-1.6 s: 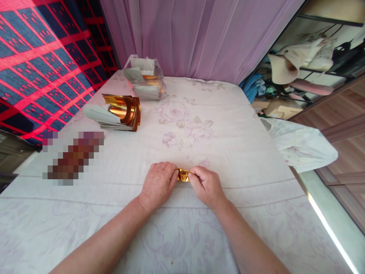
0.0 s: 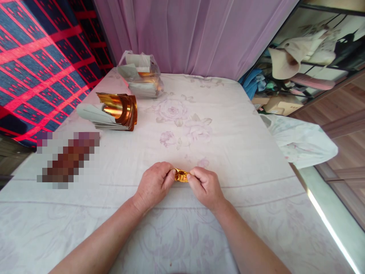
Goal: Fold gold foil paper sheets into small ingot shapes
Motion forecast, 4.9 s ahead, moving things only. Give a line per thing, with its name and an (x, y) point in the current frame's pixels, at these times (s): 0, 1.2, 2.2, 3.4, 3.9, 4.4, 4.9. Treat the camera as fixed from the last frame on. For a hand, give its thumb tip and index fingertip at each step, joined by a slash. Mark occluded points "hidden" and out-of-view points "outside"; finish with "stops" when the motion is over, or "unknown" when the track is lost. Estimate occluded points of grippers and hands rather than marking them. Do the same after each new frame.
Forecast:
small gold foil ingot: (181, 176) (185, 171) (240, 107) (244, 106) stops
left hand: (173, 171)/(172, 179) (175, 163)/(170, 172) (168, 133)/(166, 140) (167, 133)/(165, 140) (167, 133)/(165, 141) (164, 133)/(163, 142) (122, 105)/(122, 104)
right hand: (190, 174)/(197, 186) (195, 168)/(197, 178) (244, 114)/(240, 119) (244, 110)/(245, 115) (238, 119)/(240, 119) (217, 135)/(218, 131) (218, 137)/(215, 135)

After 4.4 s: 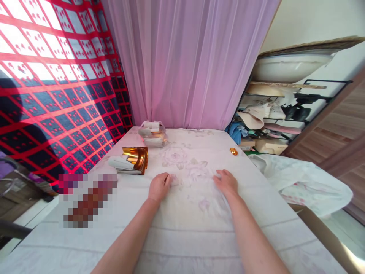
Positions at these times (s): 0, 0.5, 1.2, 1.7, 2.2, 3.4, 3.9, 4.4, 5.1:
gold foil paper sheet: hidden hidden hidden (131, 151) (131, 151) (176, 181) (176, 185) (185, 194) (190, 185)
left hand: (170, 175)/(169, 183) (142, 155)/(141, 154) (127, 155)/(122, 156) (149, 164)/(146, 163) (150, 161)/(149, 160) (186, 188)/(184, 188) (164, 180)/(164, 180) (173, 181)/(174, 181) (180, 189)/(182, 190)
right hand: (216, 176)/(217, 172) (218, 178)/(215, 176) (217, 178)/(214, 176) (218, 179)/(215, 176) (218, 179)/(214, 176) (219, 178)/(214, 176) (211, 179)/(206, 176) (198, 179)/(196, 171) (203, 175)/(200, 175)

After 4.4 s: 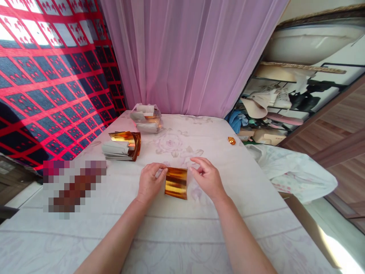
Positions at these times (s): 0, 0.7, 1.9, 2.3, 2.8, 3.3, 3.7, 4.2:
gold foil paper sheet: (176, 183) (182, 174) (175, 193) (174, 203) (173, 201) (175, 198) stops
left hand: (164, 169)/(166, 170) (171, 178)/(174, 178) (167, 179)/(167, 183) (167, 193)/(171, 192) (161, 195)/(166, 186) (171, 204)/(175, 200) stops
right hand: (192, 168)/(189, 160) (197, 164)/(193, 165) (188, 207)/(182, 215) (184, 215)/(180, 222) (177, 192)/(170, 193) (176, 189)/(171, 186) (182, 190)/(179, 188) (181, 191)/(179, 191)

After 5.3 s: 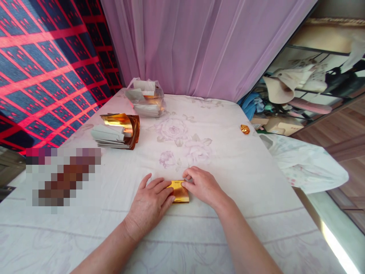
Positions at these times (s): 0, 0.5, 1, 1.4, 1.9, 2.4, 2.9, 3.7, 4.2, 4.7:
gold foil paper sheet: (179, 192) (178, 192) (176, 192) (176, 194) (172, 190) (172, 191) (171, 192) (171, 192) (171, 192) (175, 193)
left hand: (173, 195)/(174, 192) (170, 193)/(172, 191) (169, 193)/(170, 185) (167, 189)/(167, 176) (164, 183)/(162, 177) (164, 184)/(163, 182) (163, 183)/(160, 185) (162, 181)/(161, 187) (161, 181)/(160, 187) (162, 181)/(162, 184)

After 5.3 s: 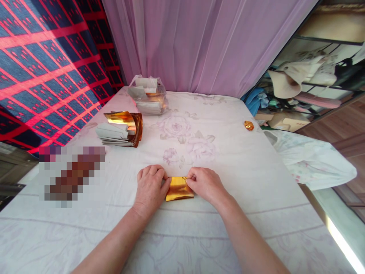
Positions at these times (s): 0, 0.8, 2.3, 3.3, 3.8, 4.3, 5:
left hand: (168, 178)/(165, 180) (172, 183)/(172, 179) (175, 192)/(173, 178) (173, 194)/(172, 180) (176, 196)/(173, 180) (181, 197)/(174, 180) (165, 197)/(172, 180)
right hand: (191, 180)/(189, 183) (188, 181)/(183, 182) (184, 191)/(181, 185) (193, 198)/(183, 188) (191, 196)/(184, 191) stops

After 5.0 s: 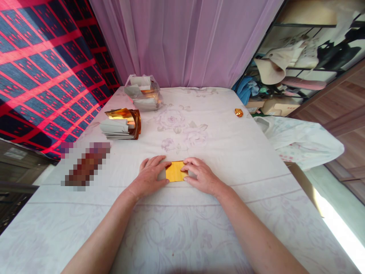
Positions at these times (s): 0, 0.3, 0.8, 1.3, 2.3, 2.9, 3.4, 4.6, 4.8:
left hand: (165, 179)/(171, 165) (165, 180)/(171, 165) (169, 178)/(172, 176) (173, 188)/(176, 180) (182, 197)/(182, 180) (169, 196)/(170, 181) (170, 193)/(169, 180) (176, 190)/(178, 179) (168, 192)/(171, 180)
right hand: (186, 176)/(182, 171) (187, 173)/(183, 174) (185, 177)/(181, 176) (182, 186)/(176, 181) (193, 186)/(188, 182) (194, 186)/(188, 183) (190, 188)/(184, 180) (186, 193)/(182, 176) (186, 192)/(183, 177)

